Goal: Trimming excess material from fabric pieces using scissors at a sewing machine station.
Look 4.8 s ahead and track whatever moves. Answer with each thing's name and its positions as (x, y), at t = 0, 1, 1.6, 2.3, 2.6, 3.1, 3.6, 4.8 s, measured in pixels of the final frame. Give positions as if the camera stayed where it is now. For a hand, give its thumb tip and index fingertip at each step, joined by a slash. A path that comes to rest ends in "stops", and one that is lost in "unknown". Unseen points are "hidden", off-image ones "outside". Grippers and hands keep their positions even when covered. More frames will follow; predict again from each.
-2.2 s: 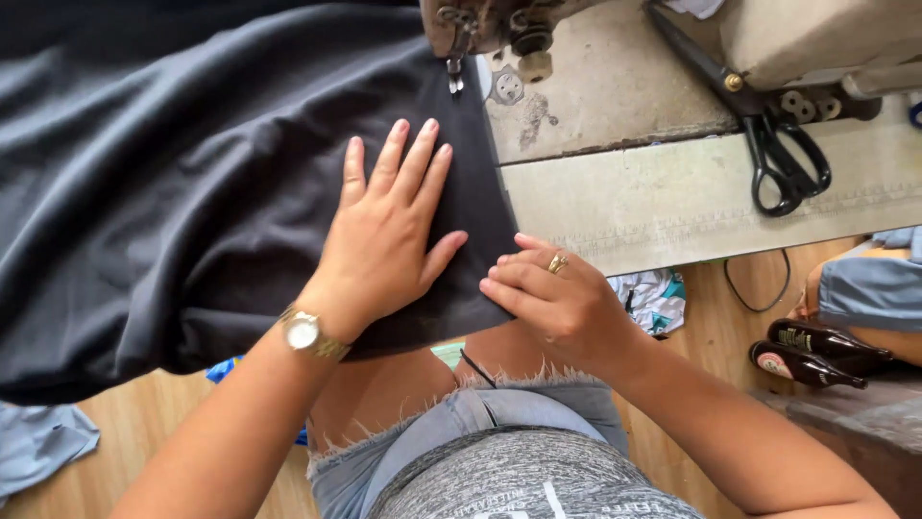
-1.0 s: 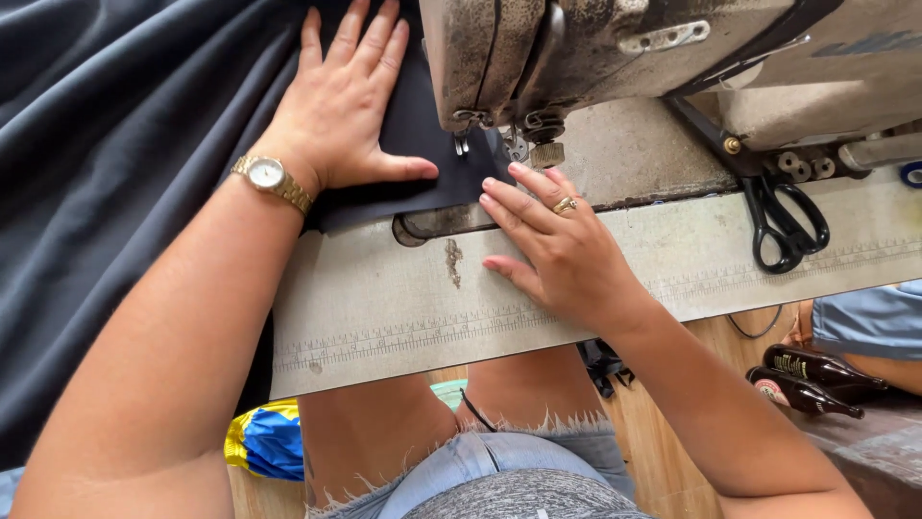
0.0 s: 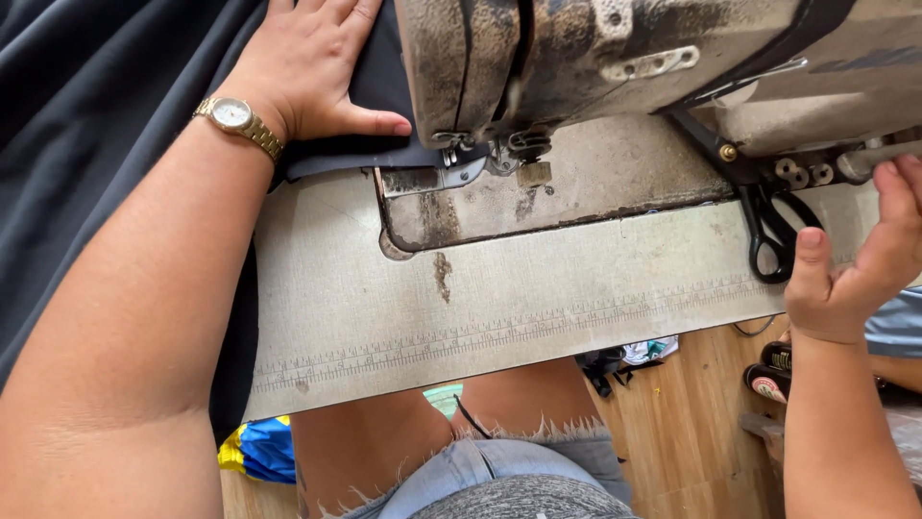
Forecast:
black fabric garment with light grey inner side: (130, 123) (139, 111) (138, 111) (110, 151) (78, 187) (28, 189) (17, 197) (14, 403)
black tailor's scissors: (735, 164) (735, 164) (735, 164) (735, 164) (735, 171) (618, 344) (463, 281) (657, 247)
left hand: (409, 133)/outside (410, 141)/outside (410, 131)/outside (402, 128)/(407, 38) (353, 111)/(331, 25) (221, 134)/(212, 130) (259, 188)/(240, 165) outside
right hand: (813, 232)/(885, 165) (821, 213)/(869, 173) (801, 224)/(888, 167) outside (768, 261)/(785, 209) (689, 393)/(658, 341) (535, 317)/(524, 344) (380, 273)/(352, 311)

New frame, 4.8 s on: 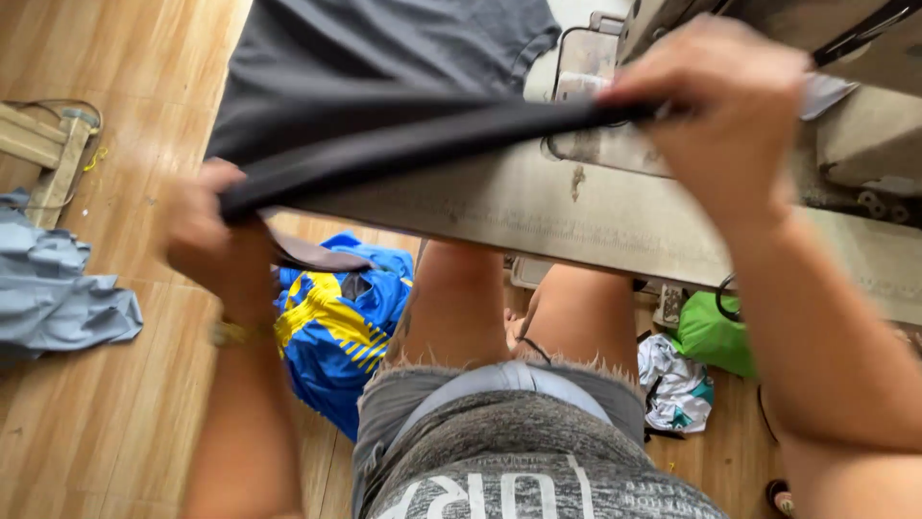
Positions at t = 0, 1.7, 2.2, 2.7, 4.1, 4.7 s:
black fabric garment with light grey inner side: (382, 94) hidden hidden (417, 113) (376, 117) (373, 95)

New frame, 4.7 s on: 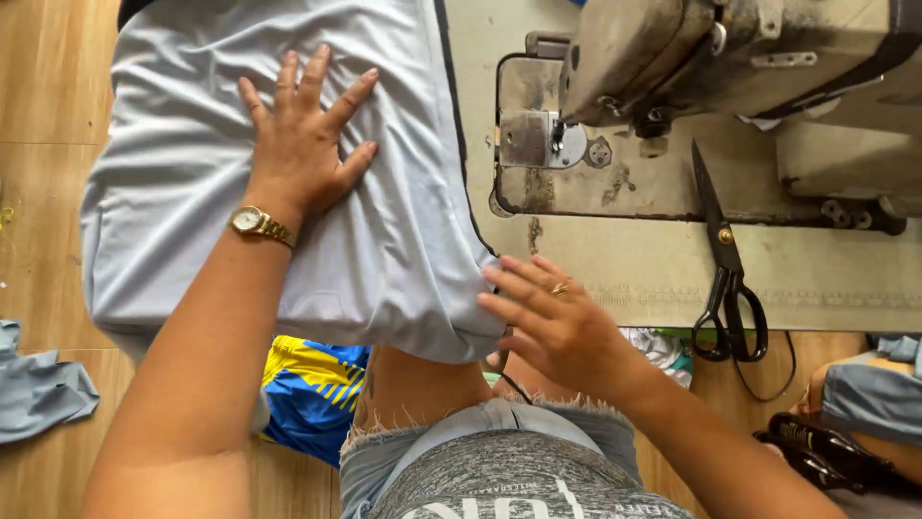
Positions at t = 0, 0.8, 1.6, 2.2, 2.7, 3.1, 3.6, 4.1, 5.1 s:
black fabric garment with light grey inner side: (288, 180) (324, 230) (306, 260) (305, 245) stops
black tailor's scissors: (725, 249) (726, 250) (561, 359) (531, 324) (513, 311) (494, 283) (464, 246) (437, 225) (391, 170)
left hand: (376, 148)/(374, 72) (442, 189)/(414, 110) (393, 170)/(336, 96) (393, 172)/(336, 95) (397, 172)/(333, 95) (396, 170)/(325, 91) (393, 172)/(320, 92) (391, 176)/(312, 95) (391, 176)/(312, 95)
right hand: (496, 344)/(479, 300) (708, 320)/(743, 282) (604, 416)/(596, 416) (545, 382)/(567, 378) (512, 356)/(544, 356) (495, 334)/(530, 335) (469, 293)/(504, 300) (437, 267)/(475, 272) (390, 216)/(435, 219)

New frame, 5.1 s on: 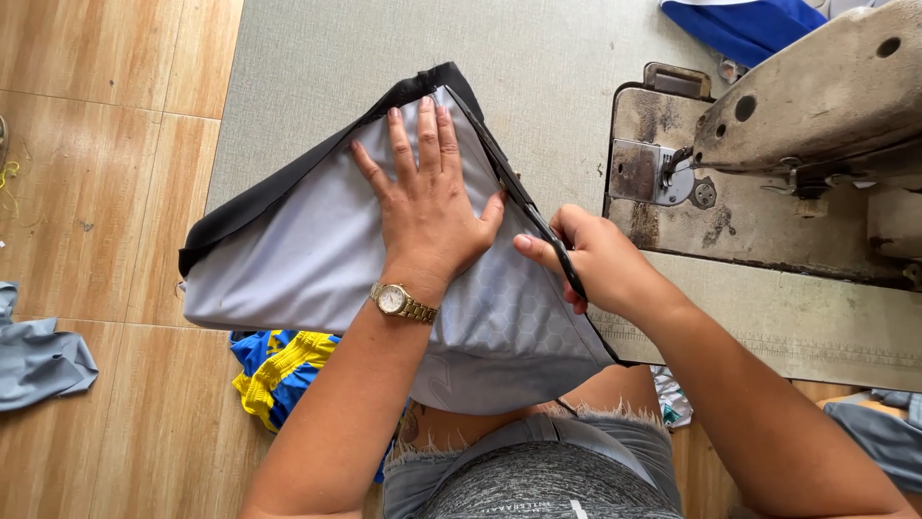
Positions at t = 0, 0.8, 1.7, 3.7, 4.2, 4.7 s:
black fabric garment with light grey inner side: (403, 252) (399, 258) (482, 303) outside (454, 193) (445, 155)
black tailor's scissors: (519, 195) (540, 247) (816, 273) (815, 284) stops
left hand: (503, 196)/(440, 106) (475, 163)/(479, 124) (665, 304)/(629, 227) unknown
right hand: (515, 242)/(561, 251) (532, 320)/(546, 317) (811, 355)/(843, 327) outside (637, 345)/(676, 324) (638, 343)/(671, 314)

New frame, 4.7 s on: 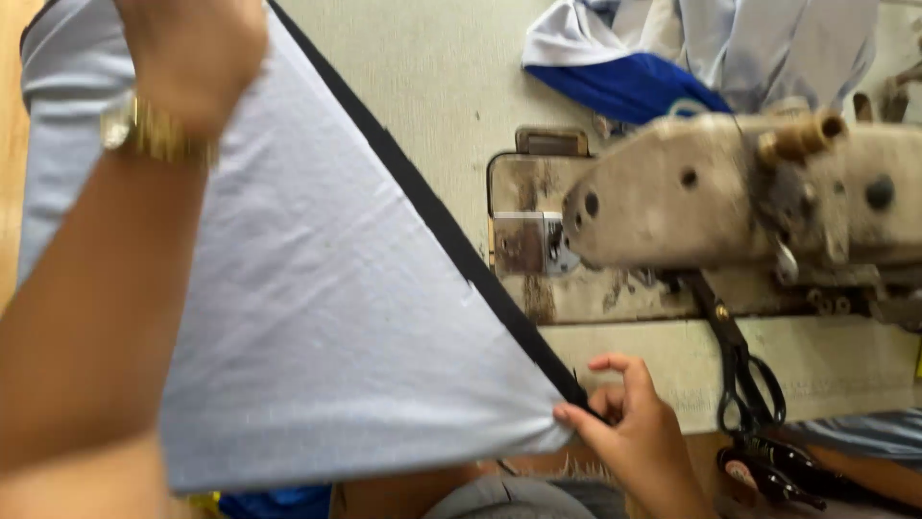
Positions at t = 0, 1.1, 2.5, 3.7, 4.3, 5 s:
black fabric garment with light grey inner side: (317, 259) (278, 331) (296, 332) (303, 338) (299, 340) (295, 343)
black tailor's scissors: (726, 327) (702, 439) (601, 486) (621, 473) (615, 473) (601, 460)
left hand: (222, 12)/(231, 31) (471, 339)/(412, 241) (475, 336)/(411, 242) (469, 370)/(416, 270) (468, 378)/(417, 278) (471, 384)/(417, 283)
right hand: (562, 413)/(593, 376) outside/(712, 498) outside outside outside outside

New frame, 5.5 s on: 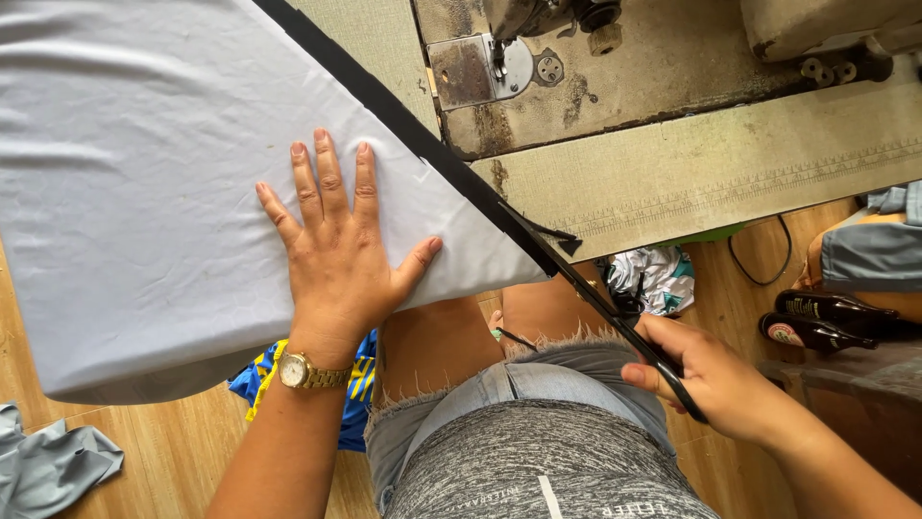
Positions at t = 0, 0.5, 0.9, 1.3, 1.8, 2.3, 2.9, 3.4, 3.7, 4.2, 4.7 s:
black fabric garment with light grey inner side: (245, 202) (235, 210) (234, 208) (232, 213) (227, 216) (217, 230) (207, 221) (208, 222) (210, 220) (208, 215) (210, 209)
black tailor's scissors: (583, 288) (569, 286) (548, 272) (542, 266) (516, 244) (482, 218) (432, 187) (406, 162) (411, 169) (378, 139) (362, 120)
left hand: (443, 242)/(364, 145) (452, 266)/(374, 169) (452, 266)/(374, 171) (453, 268)/(373, 172) (450, 268)/(370, 170) (449, 270)/(365, 172) stops
right hand: (623, 370)/(654, 371) (606, 367)/(644, 363) (582, 354)/(620, 345) (569, 338)/(618, 335) (545, 315)/(587, 316) (509, 290)/(563, 287) (457, 258)/(512, 266) (425, 233)/(486, 237) (431, 234)/(485, 241) (394, 199)/(455, 201) (364, 172)/(436, 173)

